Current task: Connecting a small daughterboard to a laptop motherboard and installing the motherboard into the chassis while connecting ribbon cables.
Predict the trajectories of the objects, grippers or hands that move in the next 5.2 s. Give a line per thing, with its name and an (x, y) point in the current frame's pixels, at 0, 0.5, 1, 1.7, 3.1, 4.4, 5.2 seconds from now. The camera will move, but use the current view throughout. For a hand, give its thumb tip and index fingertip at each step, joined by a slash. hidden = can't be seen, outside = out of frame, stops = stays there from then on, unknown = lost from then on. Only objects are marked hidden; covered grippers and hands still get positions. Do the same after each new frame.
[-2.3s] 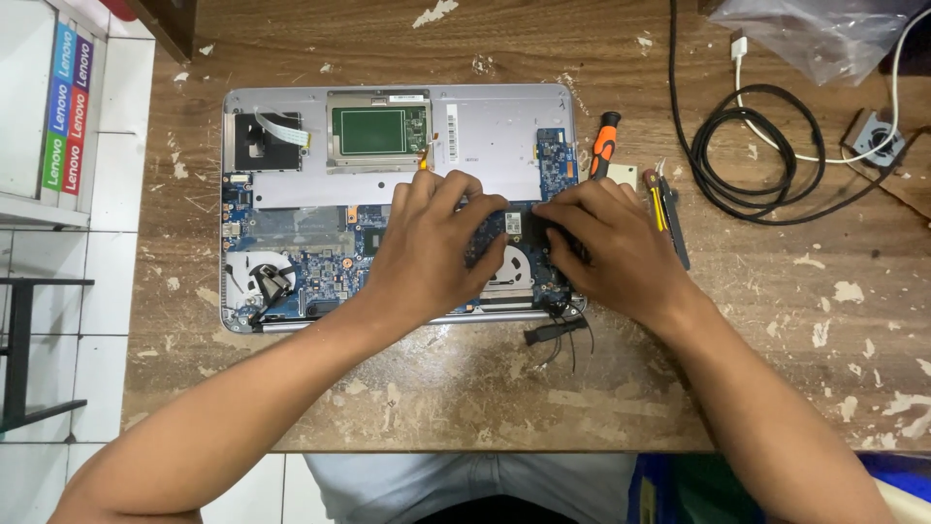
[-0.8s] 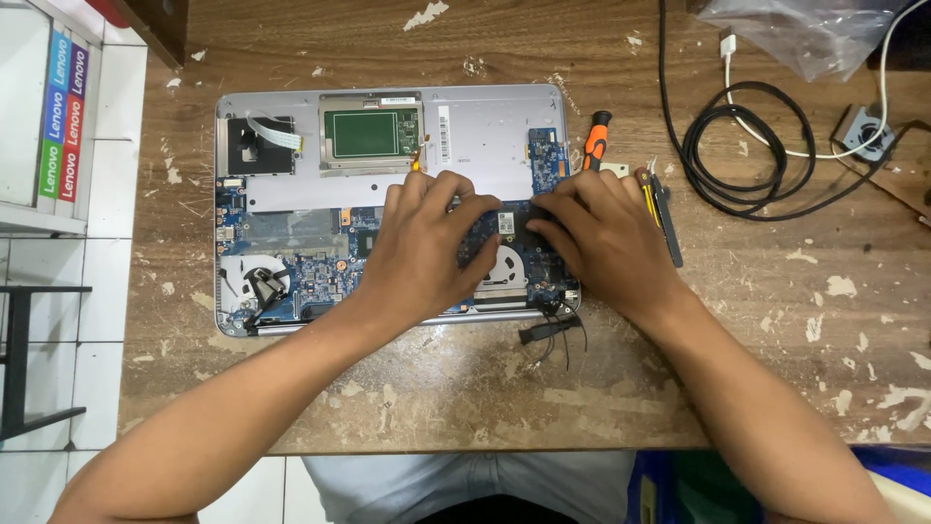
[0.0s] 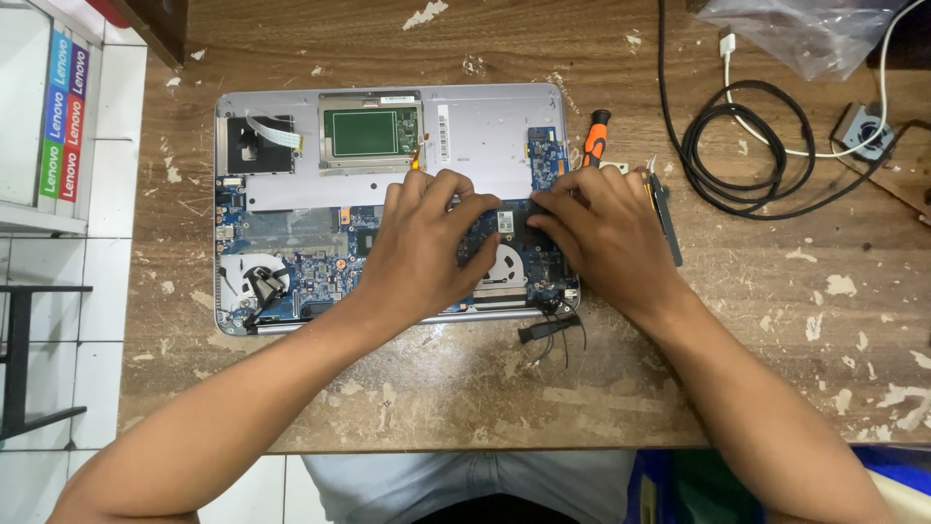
left hand: (490, 234)/(494, 208) (490, 236)/(494, 208) (495, 235)/(493, 207) (492, 237)/(493, 208) (490, 237)/(496, 208) (497, 248)/(510, 223) (506, 256)/(517, 235)
right hand: (533, 214)/(537, 198) (533, 211)/(536, 202) (529, 214)/(536, 203) (535, 223)/(541, 207) (540, 234)/(540, 218) (561, 234)/(556, 206) (553, 236)/(553, 214)

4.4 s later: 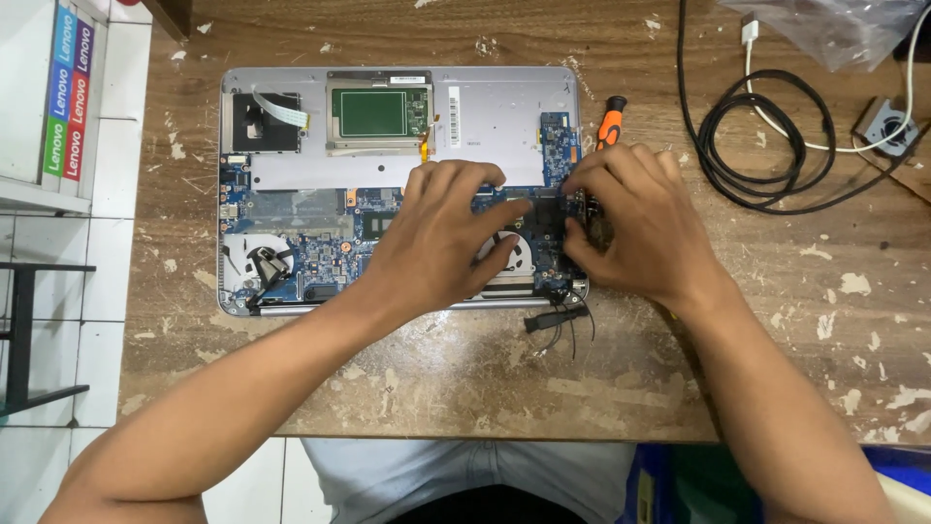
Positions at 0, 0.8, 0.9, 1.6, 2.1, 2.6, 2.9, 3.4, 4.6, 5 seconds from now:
right hand: (570, 222)/(567, 194) (562, 225)/(564, 202) (563, 223)/(564, 202) (563, 222)/(565, 201) (577, 217)/(572, 190) (554, 218)/(557, 204) (554, 217)/(555, 205) (552, 218)/(551, 204) (552, 227)/(552, 206) (554, 226)/(551, 205)

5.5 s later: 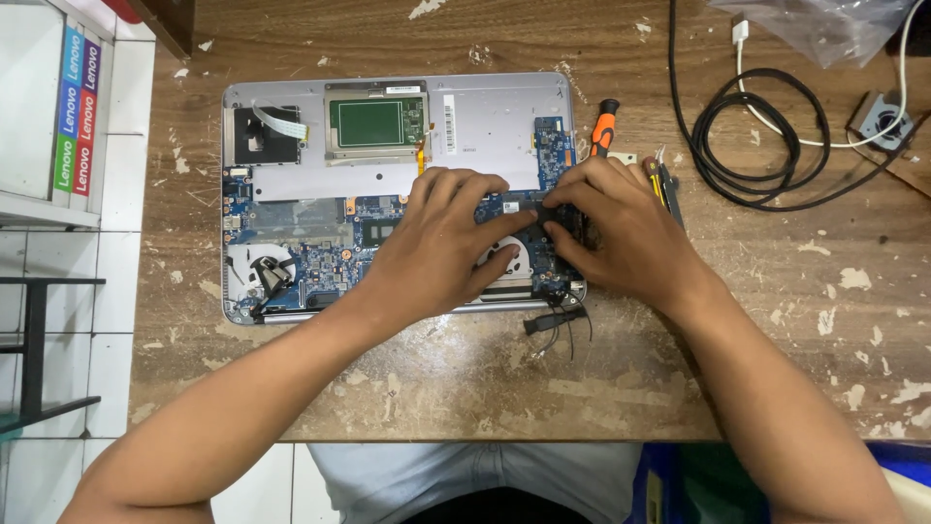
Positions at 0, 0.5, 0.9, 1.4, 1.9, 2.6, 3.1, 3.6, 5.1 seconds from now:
right hand: (548, 224)/(546, 206) (549, 226)/(544, 206) (548, 228)/(545, 209) (551, 228)/(545, 209) (550, 226)/(545, 208) (561, 232)/(557, 182) (555, 230)/(556, 187) (557, 227)/(556, 190) (554, 226)/(551, 195)

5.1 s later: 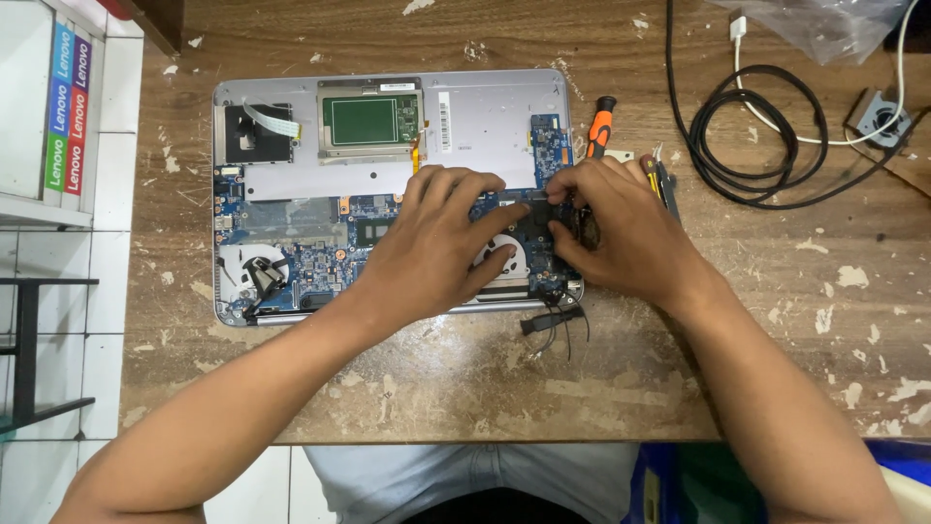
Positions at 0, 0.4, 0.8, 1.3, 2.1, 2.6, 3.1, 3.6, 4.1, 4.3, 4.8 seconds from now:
left hand: (507, 247)/(519, 215) (506, 247)/(520, 219) (507, 247)/(521, 219) (508, 247)/(521, 219) (507, 247)/(520, 214) (506, 246)/(517, 203) (509, 249)/(523, 218) (515, 248)/(531, 218) (530, 229)/(527, 220) stops
right hand: (551, 225)/(548, 194) (550, 225)/(549, 196) (551, 226)/(547, 198) (551, 230)/(549, 194) (575, 207)/(563, 222) (571, 217)/(552, 231) (568, 224)/(557, 239) (582, 237)/(559, 240) (579, 233)/(561, 241) (581, 235)/(563, 243) (572, 238)/(556, 242)

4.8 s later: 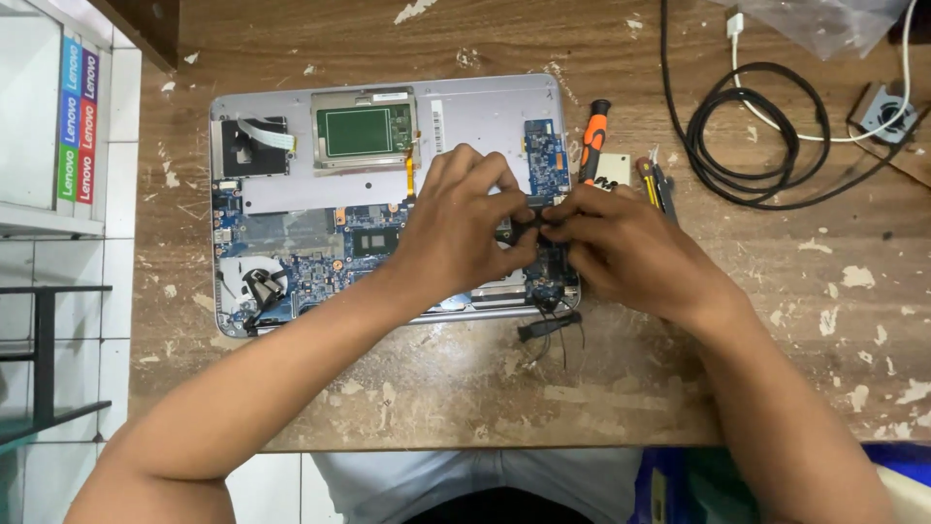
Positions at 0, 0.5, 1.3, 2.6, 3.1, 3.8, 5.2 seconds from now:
left hand: (526, 238)/(514, 224) (535, 231)/(523, 227) (529, 234)/(529, 212) (530, 238)/(535, 196) stops
right hand: (570, 245)/(554, 249) (573, 246)/(553, 250) (570, 242)/(548, 245) (553, 235)/(551, 215) stops

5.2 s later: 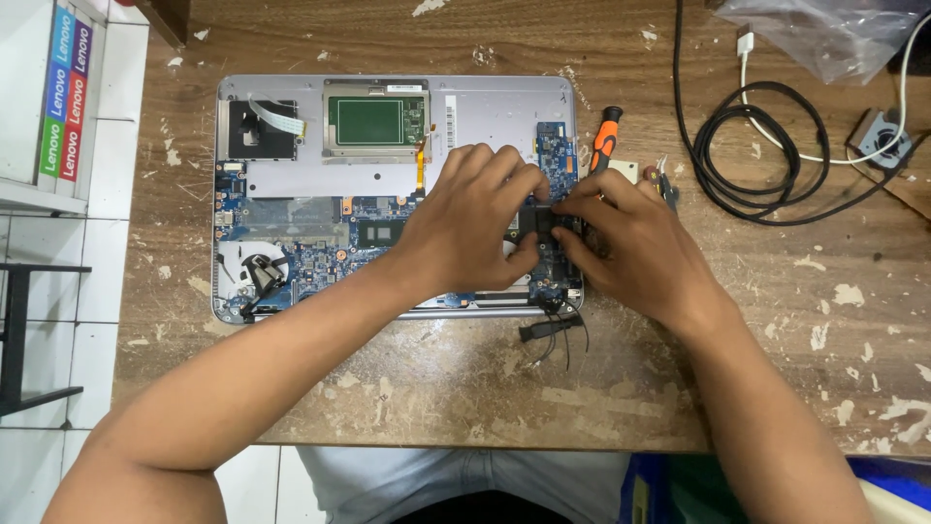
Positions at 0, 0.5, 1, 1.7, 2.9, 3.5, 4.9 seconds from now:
short black ribbon cable: (540, 221) (540, 221) (542, 222) (543, 220) (547, 223) (555, 219) (561, 224)
left hand: (526, 239)/(539, 201) (517, 240)/(539, 202) (534, 235)/(533, 214) (536, 232)/(532, 216) (534, 231)/(534, 224) (540, 224)/(541, 220) (534, 233)/(543, 229)
right hand: (559, 234)/(559, 212) (558, 234)/(554, 211) (559, 235)/(555, 212) (559, 235)/(558, 212) (557, 230)/(556, 215) (561, 233)/(556, 196) (581, 212)/(573, 187)

